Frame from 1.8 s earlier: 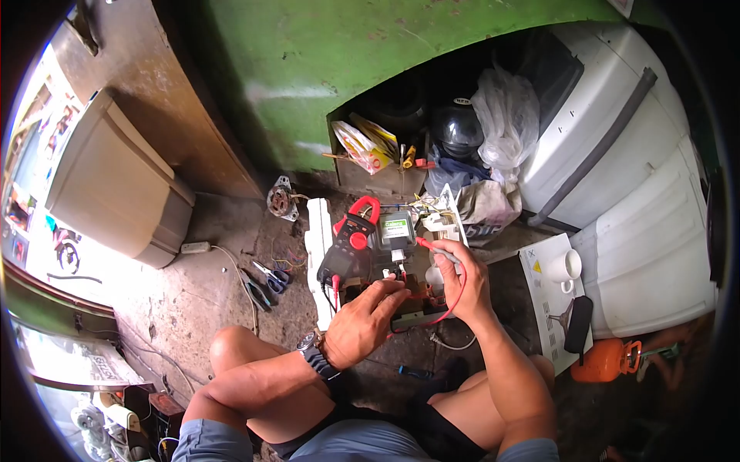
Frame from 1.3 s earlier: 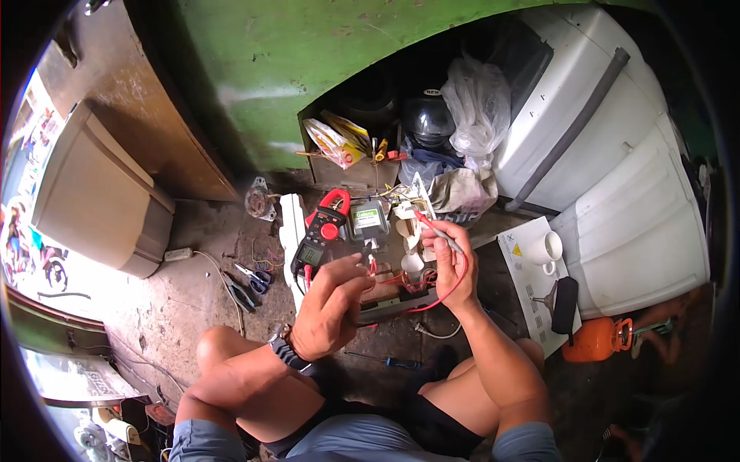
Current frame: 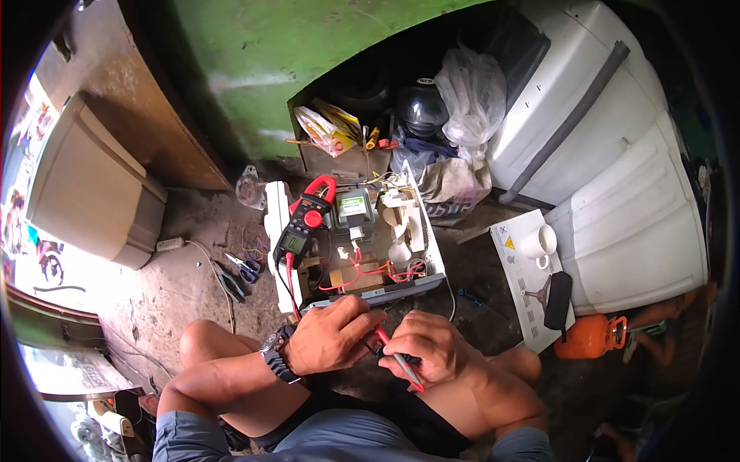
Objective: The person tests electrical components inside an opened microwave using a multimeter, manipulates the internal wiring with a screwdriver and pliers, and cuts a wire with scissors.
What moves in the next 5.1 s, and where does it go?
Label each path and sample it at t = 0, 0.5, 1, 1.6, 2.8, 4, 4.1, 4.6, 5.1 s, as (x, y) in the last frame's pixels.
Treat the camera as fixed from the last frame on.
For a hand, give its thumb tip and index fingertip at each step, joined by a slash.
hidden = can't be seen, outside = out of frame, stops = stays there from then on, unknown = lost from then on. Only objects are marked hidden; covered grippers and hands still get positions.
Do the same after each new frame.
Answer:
red and gray multimeter probe: (398, 357) (396, 346) (374, 373) (391, 339) (370, 390) hidden hidden hidden hidden
left hand: (374, 336)/(380, 316) (380, 353)/(386, 339) (360, 379)/(369, 365) (358, 346)/(365, 326) (364, 376)/(377, 378) (370, 356)/(382, 335) (370, 356)/(382, 336) (370, 358)/(371, 351) (372, 342)/(370, 335)
right hand: (383, 364)/(388, 350) (418, 350)/(405, 327) (404, 347)/(394, 333) (381, 364)/(376, 328) (388, 253)/(398, 249) (409, 258)/(406, 255) (413, 266)/(408, 263) (412, 291)/(409, 281) (412, 292)/(407, 278)

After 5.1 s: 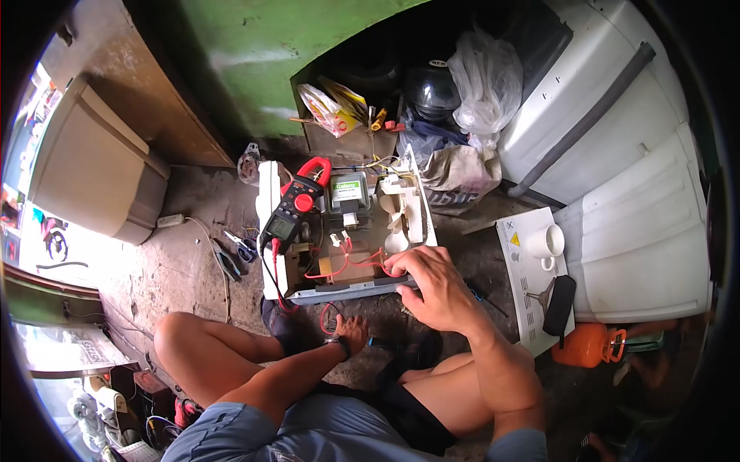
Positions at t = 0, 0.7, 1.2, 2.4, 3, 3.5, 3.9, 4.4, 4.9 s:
pliers with gray and teal handles: (225, 259) (225, 259) (225, 259) (225, 259) (225, 259) (225, 259) (220, 254) (228, 259) (116, 205)
red wire with white fuse holder: (387, 270) (387, 270) hidden (389, 250) (380, 249) (396, 263) stops
left hand: (365, 330)/(364, 322) (380, 378)/(385, 377) (376, 271)/(386, 259) (370, 299)/(373, 272) (360, 300)/(370, 267) (223, 252)/(213, 248) (235, 263)/(217, 267) (225, 251)/(230, 255) (151, 280)/(151, 212)
right hand: (404, 288)/(399, 273) (405, 289)/(399, 274) (410, 290)/(405, 276) (400, 252)/(396, 240) (393, 256)/(386, 240) (464, 274)/(468, 263) (477, 267)/(480, 263) (482, 273)/(486, 268) (367, 316)/(379, 278)

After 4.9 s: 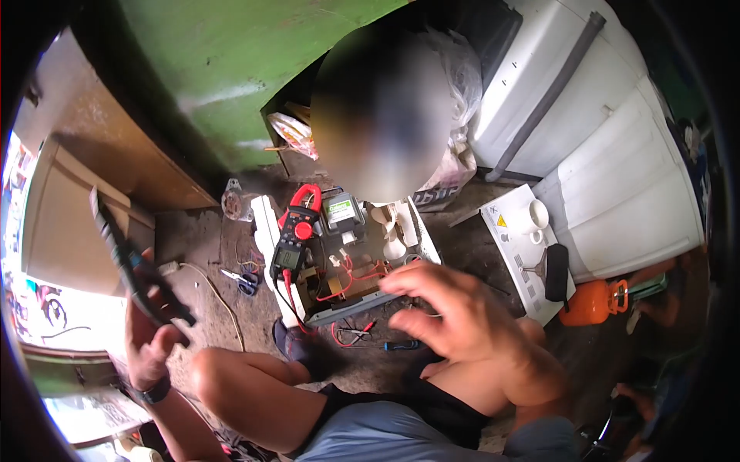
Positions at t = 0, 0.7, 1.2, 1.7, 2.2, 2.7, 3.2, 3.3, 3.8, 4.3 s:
pliers with gray and teal handles: (136, 270) (453, 273) (422, 261) (412, 258) (415, 254) (411, 255) (408, 256) (416, 248) (429, 251) (473, 258)
red wire with white fuse holder: (400, 269) (400, 269) (400, 269) (400, 269) (400, 269) (400, 269) (400, 269) (400, 269) (400, 269) (394, 244)
left hand: (179, 334)/(159, 267) (388, 322)/(392, 273) (367, 312)/(374, 279) (380, 309)/(379, 281) (381, 308)/(379, 283) (379, 307)/(378, 282) (380, 308)/(378, 282) (380, 308)/(378, 282) (381, 303)/(378, 280) (388, 262)/(385, 247)
right hand: (393, 320)/(395, 286) (476, 302)/(477, 279) (463, 268)/(448, 255) (455, 267)/(440, 254) (457, 263)/(430, 246) (450, 257)/(435, 248) (444, 258)/(436, 251) (460, 256)/(445, 246) (480, 265)/(465, 249) (500, 293)/(505, 266)

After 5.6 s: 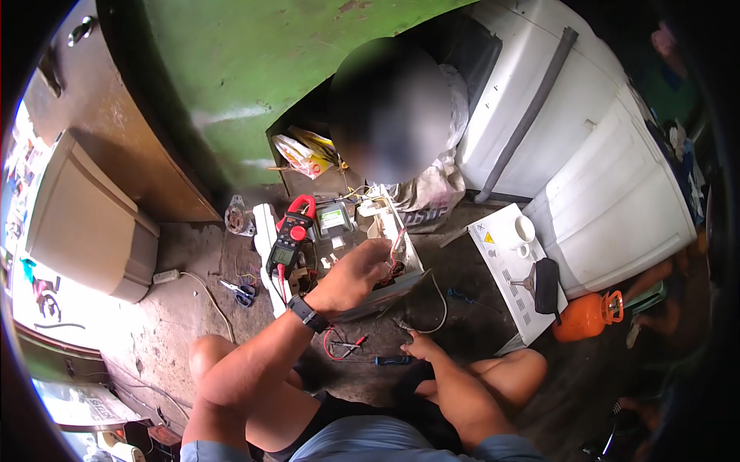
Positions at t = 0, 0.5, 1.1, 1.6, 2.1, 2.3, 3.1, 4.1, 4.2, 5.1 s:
pliers with gray and teal handles: (408, 333) (414, 336) (451, 271) (421, 264) (460, 292) (422, 351) (380, 343) (386, 336) stops
blue-handled scissors: (240, 292) (240, 292) (240, 292) (240, 292) (240, 292) (241, 292) (242, 291) (196, 282) (165, 273) (437, 280)
red wire with white fuse holder: (398, 245) (389, 243) (390, 245) (386, 248) (380, 234) (379, 259) (379, 259) (379, 259) (379, 259) (378, 243)
left hand: (384, 265)/(388, 245) (390, 258)/(390, 255) (391, 264)/(388, 252) (388, 264)/(390, 253) (382, 268)/(370, 226) (290, 324)/(309, 269) (250, 308)/(240, 290) (189, 286)/(190, 278) (146, 279)/(145, 264) (378, 260)/(377, 237)
right hand: (399, 348)/(407, 330) (404, 337)/(409, 333) (453, 295)/(457, 288) (432, 286)/(432, 279) (432, 311)/(446, 302) (407, 352)/(417, 350) (371, 350)/(383, 337) (369, 374)/(364, 360) (358, 380)/(347, 364) (425, 297)/(429, 273)

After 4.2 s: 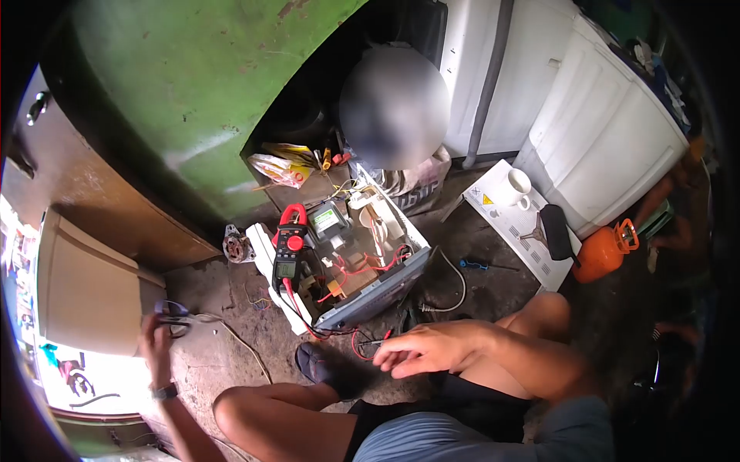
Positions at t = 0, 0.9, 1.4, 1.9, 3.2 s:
blue-handled scissors: (177, 319) (442, 251) (427, 269) (413, 275) (421, 290)
red wire with white fuse holder: (383, 247) (377, 232) stops
left hand: (161, 330)/(156, 315) (380, 247)/(374, 225) (384, 252)/(376, 236) stops
right hand: (393, 374)/(378, 361) (438, 272)/(435, 248) (434, 285)/(433, 254) (411, 297)/(421, 264) (419, 310)/(416, 281)

